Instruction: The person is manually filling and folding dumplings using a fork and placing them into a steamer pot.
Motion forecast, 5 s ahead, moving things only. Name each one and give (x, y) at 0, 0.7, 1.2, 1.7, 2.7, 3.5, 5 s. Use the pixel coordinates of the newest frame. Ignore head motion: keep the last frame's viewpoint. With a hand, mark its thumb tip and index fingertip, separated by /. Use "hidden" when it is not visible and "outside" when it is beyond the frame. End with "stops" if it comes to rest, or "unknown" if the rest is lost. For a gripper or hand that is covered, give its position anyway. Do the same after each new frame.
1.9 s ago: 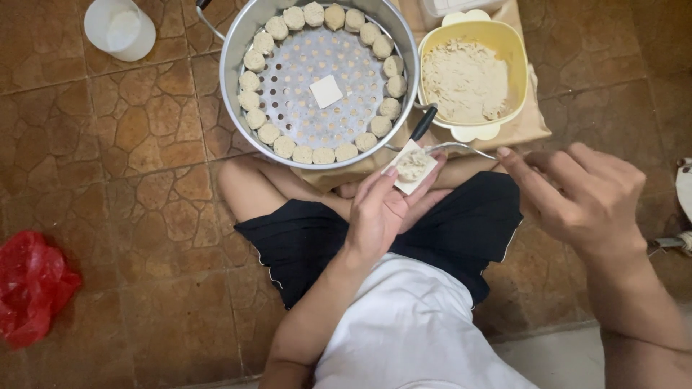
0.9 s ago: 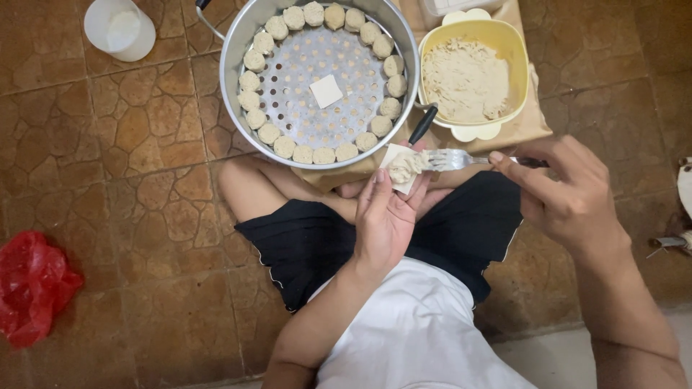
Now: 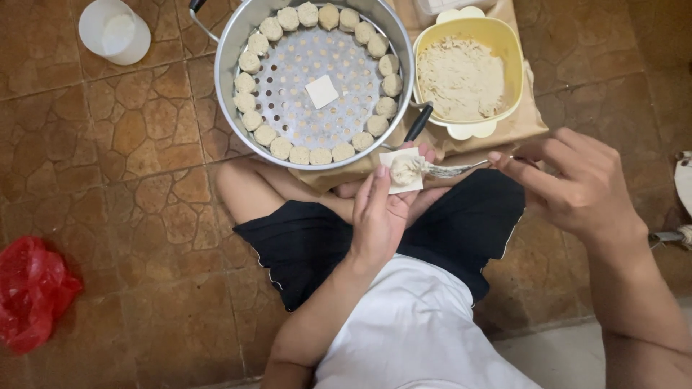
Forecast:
left hand: (384, 169)/(411, 145) (398, 181)/(423, 162) (388, 175)/(415, 152) (393, 186)/(425, 162) (389, 188)/(418, 157) (390, 180)/(417, 158) (394, 173)/(423, 160)
right hand: (518, 157)/(500, 157) (520, 156)/(521, 157) (536, 152)/(506, 149) (534, 150)/(521, 156) (537, 164)/(514, 162) (532, 168)/(499, 160) (529, 170)/(504, 162)

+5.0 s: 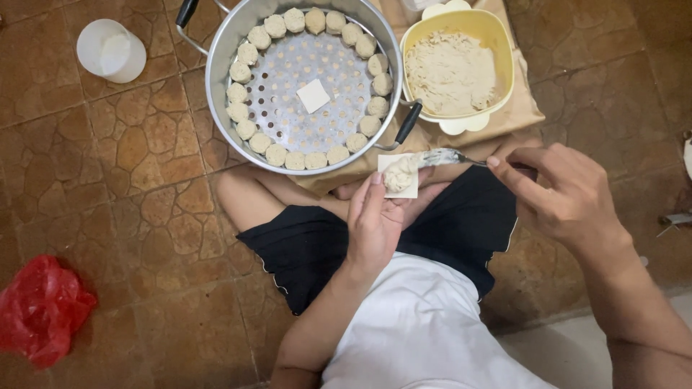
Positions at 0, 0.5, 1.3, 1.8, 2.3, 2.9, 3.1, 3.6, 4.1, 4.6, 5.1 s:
left hand: (380, 175)/(409, 160) (382, 190)/(412, 160) (369, 178)/(397, 149) (386, 187)/(400, 163) (383, 178)/(408, 166) (375, 178)/(404, 154) (379, 181)/(404, 162) (376, 173)/(409, 156) (379, 185)/(398, 176) (375, 177)/(402, 160) (381, 173)/(414, 163)
right hand: (517, 163)/(491, 157) (506, 168)/(501, 162) (515, 176)/(490, 167) (525, 154)/(516, 151) (513, 163)/(510, 160) (510, 175)/(495, 162) (524, 174)/(502, 161) (522, 178)/(497, 169) (528, 170)/(495, 160) (526, 160)/(506, 160) (522, 180)/(499, 167)

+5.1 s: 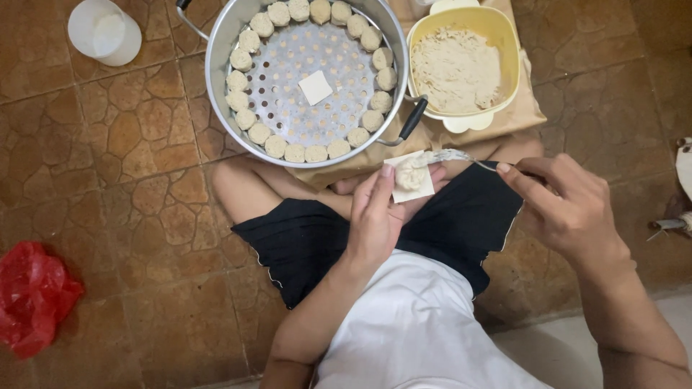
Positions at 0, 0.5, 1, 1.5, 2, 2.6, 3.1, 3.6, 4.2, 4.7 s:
left hand: (387, 169)/(420, 160) (379, 168)/(408, 152) (377, 173)/(405, 151) (382, 167)/(402, 146) (357, 132)/(379, 124) (360, 102)/(382, 105) stops
right hand: (528, 181)/(506, 167) (534, 176)/(508, 168) (529, 173)/(508, 167) (549, 162)/(535, 163) (532, 98)/(533, 92) (516, 69)/(521, 70) (490, 70)/(496, 75) (484, 58)/(487, 65) (479, 73)/(485, 79) (480, 77)/(485, 81)

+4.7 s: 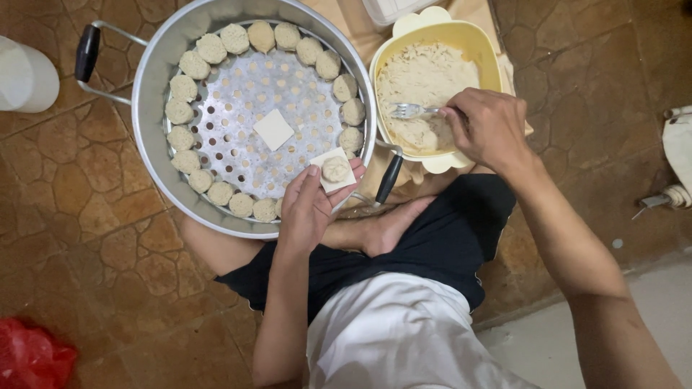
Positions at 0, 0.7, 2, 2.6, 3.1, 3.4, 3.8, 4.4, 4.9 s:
left hand: (314, 167)/(340, 160) (313, 173)/(337, 163) (297, 273)/(308, 246) (300, 281)/(309, 241) (310, 278)/(335, 261) (327, 278)/(348, 265) (324, 277)/(361, 256) (327, 273)/(357, 243) (329, 298)/(357, 250)
right hand: (447, 110)/(452, 112) (467, 113)/(471, 116) (414, 248)/(408, 254) (438, 253)/(417, 260) (448, 247)/(448, 263) (467, 231)/(442, 240) (475, 230)/(440, 231) (475, 243)/(442, 242) (470, 263)/(441, 259)

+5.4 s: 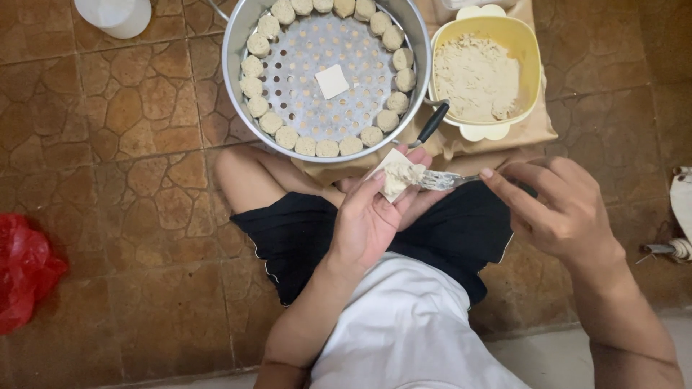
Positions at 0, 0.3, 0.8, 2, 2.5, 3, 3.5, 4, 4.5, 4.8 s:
left hand: (382, 176)/(405, 147) (372, 176)/(394, 146) (383, 182)/(415, 157) (377, 181)/(414, 155) (372, 183)/(400, 155) (379, 184)/(418, 163) (393, 180)/(419, 158) (397, 187)/(413, 153) (381, 186)/(403, 154) (385, 195)/(406, 157)
right hand: (512, 183)/(486, 170) (509, 180)/(491, 176) (517, 162)/(500, 166) (508, 192)/(492, 181) (519, 198)/(497, 187) (536, 179)/(516, 179) (534, 175)/(506, 171) (518, 183)/(508, 183) (511, 184)/(500, 182) (524, 186)/(506, 180)

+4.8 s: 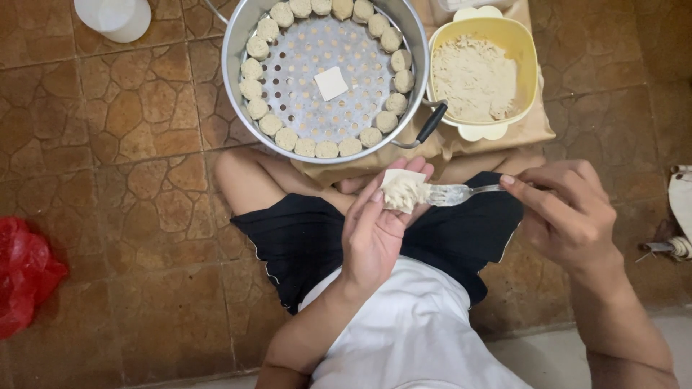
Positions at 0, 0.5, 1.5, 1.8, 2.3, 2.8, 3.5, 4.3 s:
left hand: (384, 196)/(405, 159) (389, 194)/(413, 180) (391, 168)/(416, 158) (388, 172)/(416, 160) (391, 170)/(410, 156) (379, 165)/(400, 146) (378, 168)/(395, 146) (375, 167)/(393, 145)
right hand: (523, 186)/(505, 180) (540, 179)/(516, 177) (514, 174)/(504, 174) (517, 174)/(502, 174) (513, 178)/(505, 173) (504, 171)/(495, 171) (494, 180)/(484, 172) (482, 183)/(478, 182)

